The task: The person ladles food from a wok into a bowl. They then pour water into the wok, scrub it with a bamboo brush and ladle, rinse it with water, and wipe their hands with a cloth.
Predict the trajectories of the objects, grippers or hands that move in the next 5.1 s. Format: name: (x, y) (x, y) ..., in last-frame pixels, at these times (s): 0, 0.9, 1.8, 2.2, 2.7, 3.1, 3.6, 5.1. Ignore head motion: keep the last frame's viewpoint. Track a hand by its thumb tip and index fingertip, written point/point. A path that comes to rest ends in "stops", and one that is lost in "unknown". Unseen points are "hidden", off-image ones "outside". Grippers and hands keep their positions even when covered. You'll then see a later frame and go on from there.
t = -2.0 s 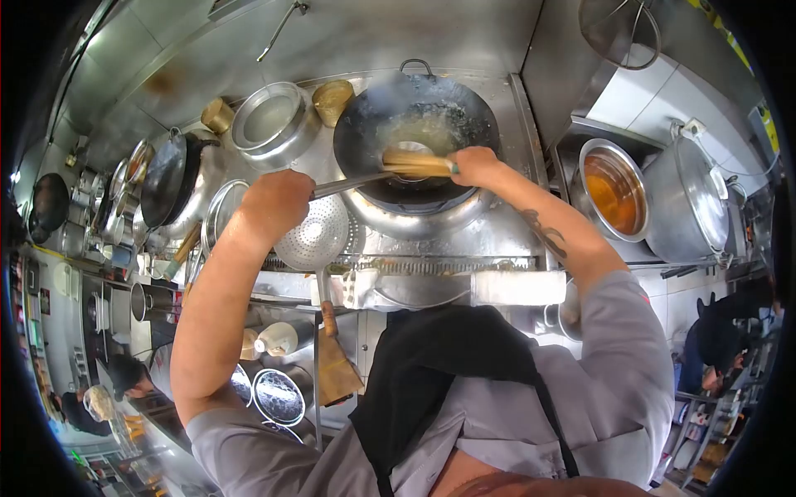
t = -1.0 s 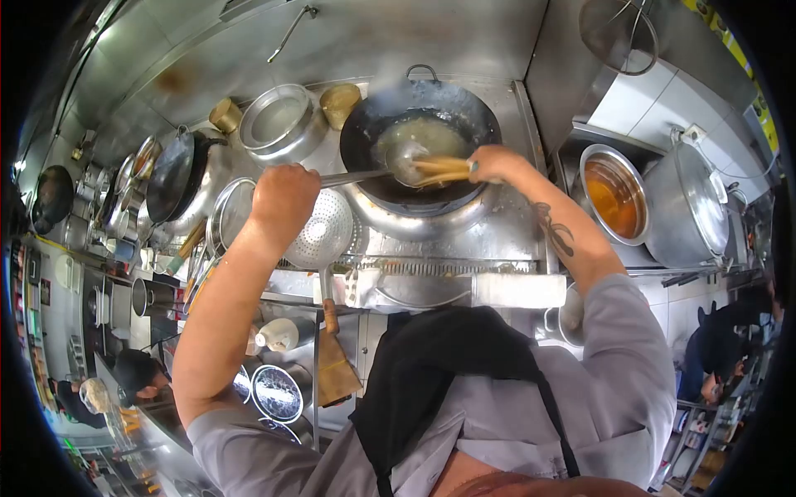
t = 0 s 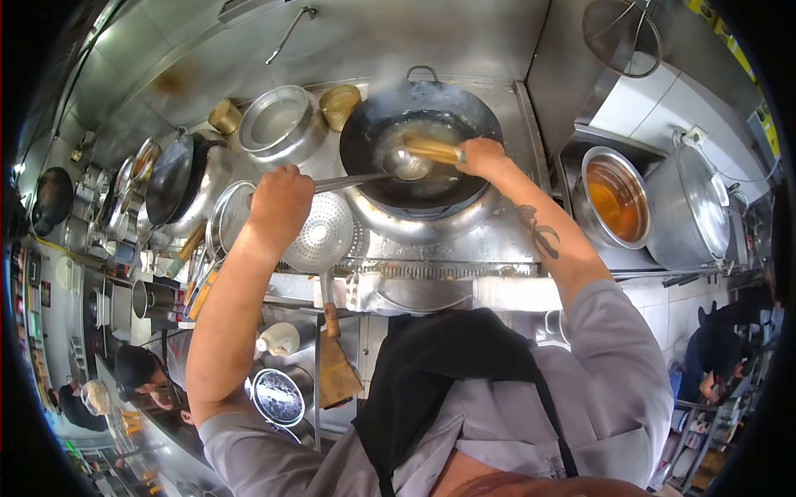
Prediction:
bamboo wok brush: (439, 152) (461, 151) (451, 146) (533, 145) (577, 211) (532, 240) (499, 242) (499, 242)
long-handled steel ladle: (356, 180) (377, 197) (383, 205) (443, 155) (537, 202) stops
left hand: (299, 193)/(297, 194) (328, 263)/(321, 268) (368, 277)/(363, 279) (404, 263)/(400, 235) (510, 260)/(508, 245) (507, 286)/(505, 289) (378, 296)/(382, 295) (383, 290)/(387, 286)
right hand: (462, 166)/(466, 158) (484, 161)/(487, 151) (467, 163)/(473, 157) (541, 182)/(547, 174) (577, 240)/(573, 238) (529, 266)/(529, 266) (507, 247)/(474, 246) (633, 228)/(490, 262)

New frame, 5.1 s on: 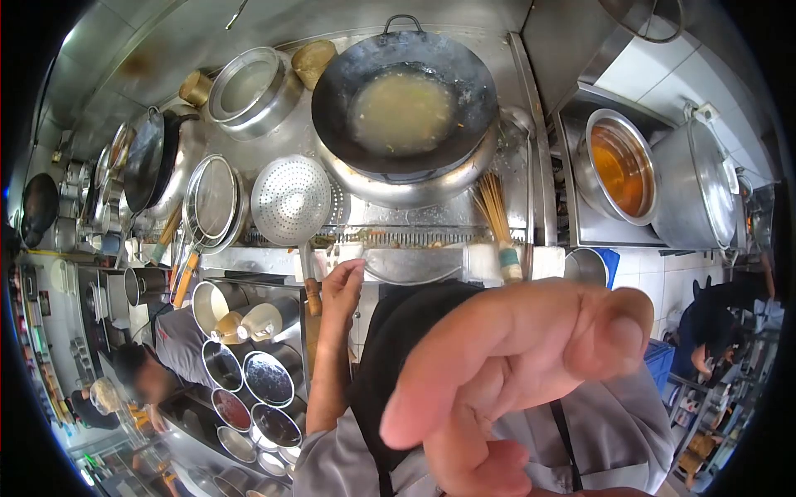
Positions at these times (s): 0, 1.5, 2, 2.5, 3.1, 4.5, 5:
bamboo wok brush: (499, 224) (499, 224) (499, 224) (499, 218) (527, 179) (339, 103) (353, 127)
large black wok: (404, 106) (404, 106) (404, 106) (405, 107) (400, 105) (388, 103) (388, 103)
left hand: (362, 269)/(366, 264) (363, 265)/(366, 259) (389, 243)/(390, 235) (430, 177)/(420, 186) (425, 180)/(417, 186) (373, 396)/(371, 396) (366, 398)/(372, 399)
right hand: (698, 312)/(431, 473) (393, 460)/(349, 451) (380, 428)/(331, 392) (498, 252)/(512, 238) (540, 216)/(530, 211) (364, 117)/(376, 111) (384, 127)/(379, 108)

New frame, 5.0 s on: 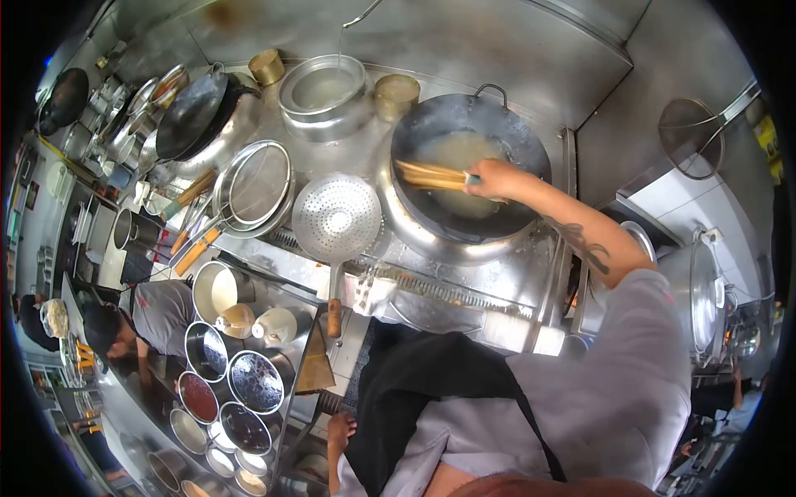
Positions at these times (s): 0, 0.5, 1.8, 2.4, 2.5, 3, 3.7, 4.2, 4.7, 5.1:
bamboo wok brush: (440, 178) (455, 135) (445, 186) (509, 155) (499, 159) (447, 175) (494, 166) (454, 183) (490, 150) (495, 166)
left hand: (345, 427)/(349, 429) (353, 416)/(352, 419) (353, 414)/(356, 418) (349, 409)/(353, 409) (351, 411)/(355, 411) (348, 408)/(353, 408) (347, 410)/(352, 410) (344, 410)/(349, 409) (354, 413)/(355, 416) (345, 408)/(347, 410)
right hand: (466, 188)/(464, 169) (466, 157)/(471, 155) (466, 206)/(475, 198) (520, 172)/(527, 168) (516, 180)/(522, 175) (472, 198)/(476, 195) (509, 184)/(515, 179) (477, 199)/(484, 194) (499, 169)/(504, 166) (513, 187)/(518, 183)

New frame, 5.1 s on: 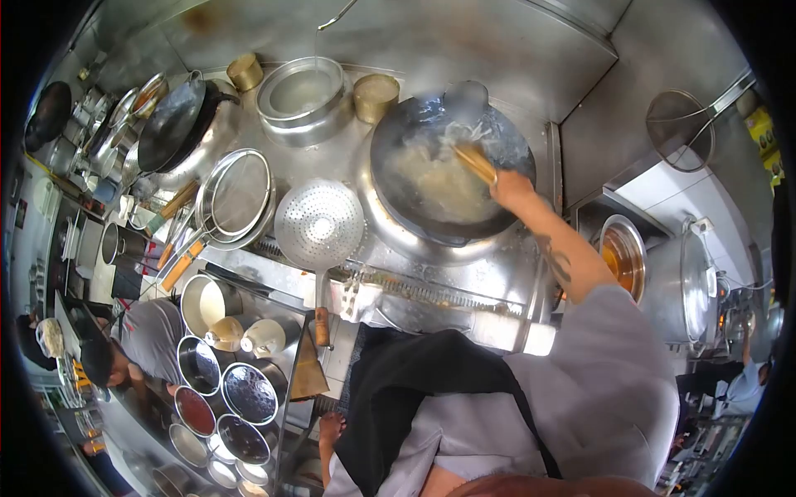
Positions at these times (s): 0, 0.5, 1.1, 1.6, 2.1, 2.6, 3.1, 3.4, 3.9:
bamboo wok brush: (478, 165) (421, 170) (520, 204) (529, 195) (450, 145) (505, 198) (518, 186) (451, 145) (490, 182)
right hand: (496, 186)/(502, 182) (436, 196)/(445, 195) (547, 220)/(553, 212) (555, 206)/(559, 197) (466, 162)/(475, 158) (523, 212)/(529, 208) (544, 196)/(547, 184) (470, 155)/(475, 153) (504, 192)/(509, 187)

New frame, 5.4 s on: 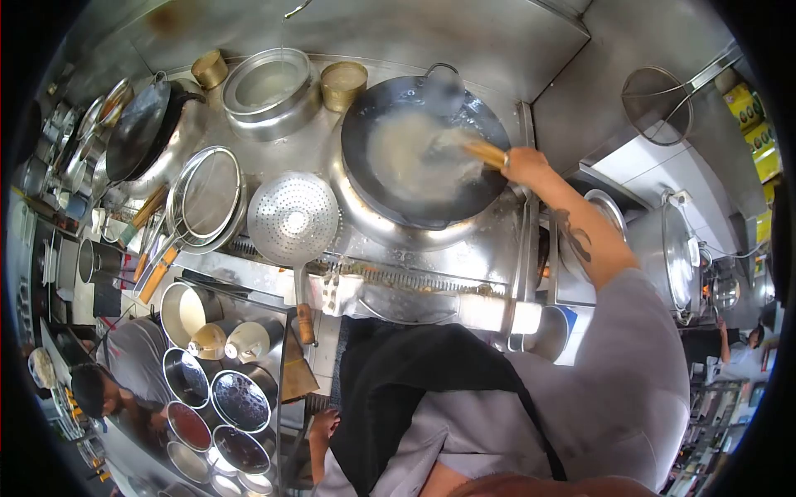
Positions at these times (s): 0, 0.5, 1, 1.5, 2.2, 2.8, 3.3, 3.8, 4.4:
bamboo wok brush: (489, 154) (412, 138) (453, 166) (474, 146) (442, 151) (475, 155) (399, 152) (463, 151) (444, 126)
right hand: (503, 171)/(510, 166) (424, 161)/(430, 157) (474, 184)/(481, 175) (491, 163)/(497, 156) (459, 175)/(464, 170) (491, 171)/(499, 166) (420, 170)/(423, 167) (480, 174)/(487, 170) (462, 140)/(467, 138)

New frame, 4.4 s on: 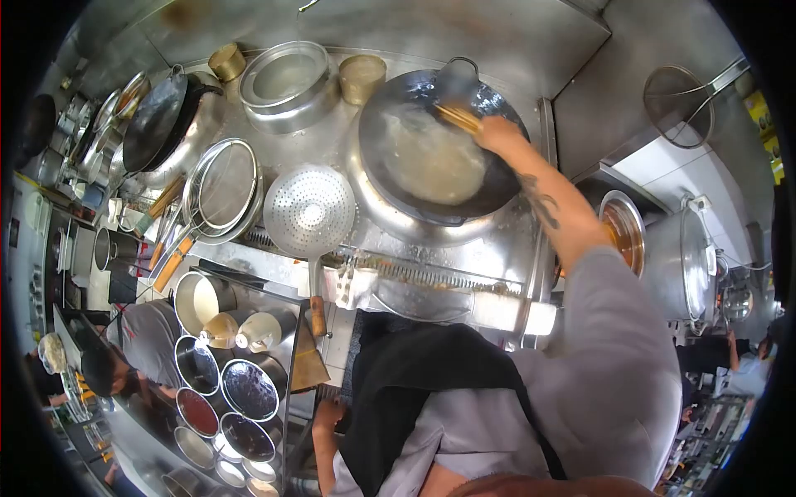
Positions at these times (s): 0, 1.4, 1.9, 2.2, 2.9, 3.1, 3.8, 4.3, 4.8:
bamboo wok brush: (463, 121) (442, 126) (472, 141) (497, 144) (438, 177) (471, 142) (507, 156) (456, 126) (488, 192)
white cloth: (353, 285) (339, 307) (347, 314) (346, 319) (332, 341) (338, 333) (339, 325) (339, 335) (406, 261)
left hand: (346, 404)/(341, 399) (351, 320)/(341, 297) (363, 321)/(359, 309) (361, 326)/(358, 313) (347, 342)/(339, 325) (353, 336)/(347, 321) (353, 330)/(344, 313) (343, 328)/(349, 322) (390, 236)/(423, 246)
right hand: (481, 136)/(485, 134) (453, 144)/(461, 145) (485, 166)/(492, 166) (513, 163)/(518, 162) (462, 193)/(467, 188) (486, 168)/(492, 164) (522, 172)/(528, 170) (467, 147)/(473, 143) (514, 208)/(514, 196)

